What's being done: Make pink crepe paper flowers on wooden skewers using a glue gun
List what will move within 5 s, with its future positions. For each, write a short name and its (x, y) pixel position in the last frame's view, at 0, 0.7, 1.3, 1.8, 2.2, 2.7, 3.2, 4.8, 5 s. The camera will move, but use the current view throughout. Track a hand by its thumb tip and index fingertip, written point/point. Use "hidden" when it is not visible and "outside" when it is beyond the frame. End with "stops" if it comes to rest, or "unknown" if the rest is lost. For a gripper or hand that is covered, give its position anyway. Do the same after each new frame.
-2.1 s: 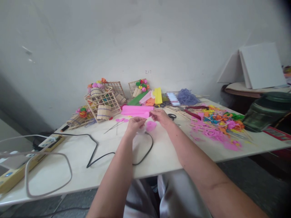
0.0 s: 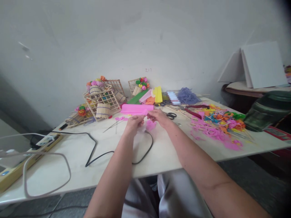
wooden skewer with pink paper bud: (146, 116) (149, 116) (151, 114) (151, 114) (152, 115) (153, 114) (153, 114) hidden hidden
left hand: (145, 116)/(144, 119) (150, 120)/(148, 121) (152, 123)/(150, 124) (120, 118)/(119, 118) (111, 117)/(110, 118) (109, 110)/(109, 113) (104, 115)/(98, 110) (104, 126)/(105, 124) (110, 130)/(111, 128)
right hand: (148, 112)/(148, 116) (147, 112)/(149, 115) (150, 111)/(152, 114) (151, 110)/(151, 114) (152, 112)/(152, 115) (155, 112)/(155, 116) (154, 112)/(154, 116) (116, 133)/(115, 131) (117, 126)/(114, 125)

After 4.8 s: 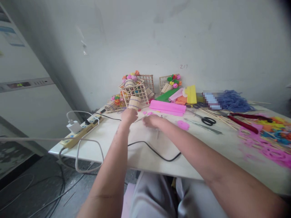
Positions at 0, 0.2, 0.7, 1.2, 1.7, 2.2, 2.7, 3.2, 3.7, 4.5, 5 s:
wooden skewer with pink paper bud: hidden hidden (164, 111) (174, 110) (176, 113) (172, 112) (168, 112) (170, 112) (169, 113) (170, 113) (176, 117)
pink crepe paper petal: hidden hidden hidden hidden hidden hidden hidden (183, 125) (181, 125) (181, 123) (184, 118)
left hand: (137, 116)/(137, 114) (140, 121)/(141, 120) (141, 118)/(141, 118) (145, 117)/(142, 115) (140, 116)/(139, 113) (164, 103)/(163, 105) (171, 111)/(171, 113) (173, 110)/(172, 112) (174, 109)/(171, 111) (174, 111)/(171, 113) (180, 119)/(179, 116)
right hand: (146, 125)/(145, 123) (148, 119)/(144, 117) (166, 112)/(163, 111) (177, 112)/(173, 111) (177, 112)/(177, 116) (185, 112)/(186, 115) (184, 119)/(185, 121) (185, 124)/(181, 124) (182, 129)/(180, 127) (185, 126)/(182, 126) (186, 118)/(185, 118)

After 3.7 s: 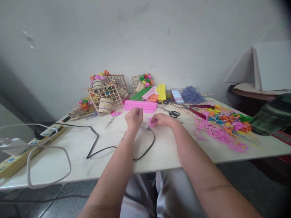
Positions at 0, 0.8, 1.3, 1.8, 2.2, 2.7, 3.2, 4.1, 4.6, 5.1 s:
wooden skewer with pink paper bud: (138, 113) (139, 113) (146, 116) (150, 114) (148, 114) stops
pink crepe paper petal: (152, 122) (152, 121) (152, 116) (152, 112) hidden hidden hidden hidden hidden hidden
left hand: (142, 109)/(141, 111) (142, 110)/(141, 112) (149, 117)/(148, 115) (151, 116)/(150, 117) (150, 112)/(149, 114) (149, 110)/(147, 113) stops
right hand: (153, 126)/(151, 124) (155, 122)/(153, 124) (154, 115)/(153, 116) (151, 114)/(152, 115) (163, 111)/(164, 112) (164, 117)/(165, 116) stops

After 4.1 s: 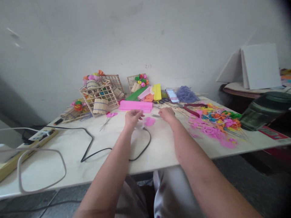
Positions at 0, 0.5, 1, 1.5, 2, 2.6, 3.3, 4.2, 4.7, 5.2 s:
wooden skewer with pink paper bud: (142, 114) (142, 114) (142, 114) (142, 114) (142, 114) (147, 115) (149, 119) (150, 119) (150, 119) (147, 118)
left hand: (143, 110)/(142, 113) (143, 110)/(142, 113) (144, 110)/(143, 113) (143, 110)/(142, 113) (143, 109)/(142, 113) (148, 113)/(147, 115) (150, 117)/(149, 117) (151, 117)/(150, 117) (151, 117)/(150, 117) (148, 115)/(147, 116)
right hand: (161, 113)/(159, 115) (160, 114)/(159, 115) (161, 115)/(160, 114) (161, 111)/(158, 110) (161, 116)/(159, 116) (149, 110)/(150, 108) (149, 109)/(149, 109) (149, 108)/(151, 108) (149, 107)/(151, 108) (147, 112)/(147, 112)

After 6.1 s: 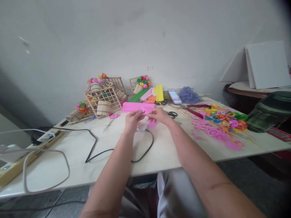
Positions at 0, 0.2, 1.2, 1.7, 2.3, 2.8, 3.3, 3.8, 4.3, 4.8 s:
wooden skewer with pink paper bud: (145, 114) (145, 114) (146, 115) (146, 115) (146, 115) (150, 116) (152, 117) (151, 118) stops
left hand: (142, 111)/(142, 111) (142, 111)/(142, 111) (143, 111)/(142, 111) (143, 111)/(142, 112) (144, 112)/(143, 114) (149, 115)/(149, 116) stops
right hand: (147, 115)/(149, 117) (146, 115)/(148, 117) (145, 119)/(148, 122) (145, 119)/(148, 122) (148, 114)/(149, 118) (148, 110)/(149, 113) stops

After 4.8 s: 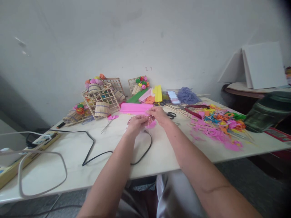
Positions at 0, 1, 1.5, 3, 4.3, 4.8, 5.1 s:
white hot glue gun: (140, 128) (140, 128) (132, 128) (145, 108) stops
wooden skewer with pink paper bud: (148, 119) (144, 115) (128, 115) (135, 120) stops
pink crepe paper petal: (148, 114) (143, 113) (127, 111) (133, 114) stops
left hand: (149, 117)/(149, 118) (142, 113)/(141, 114) (126, 109)/(125, 109) (134, 114)/(133, 115) stops
right hand: (145, 111)/(149, 114) (146, 111)/(146, 114) (135, 133)/(134, 126) (144, 111)/(146, 117) stops

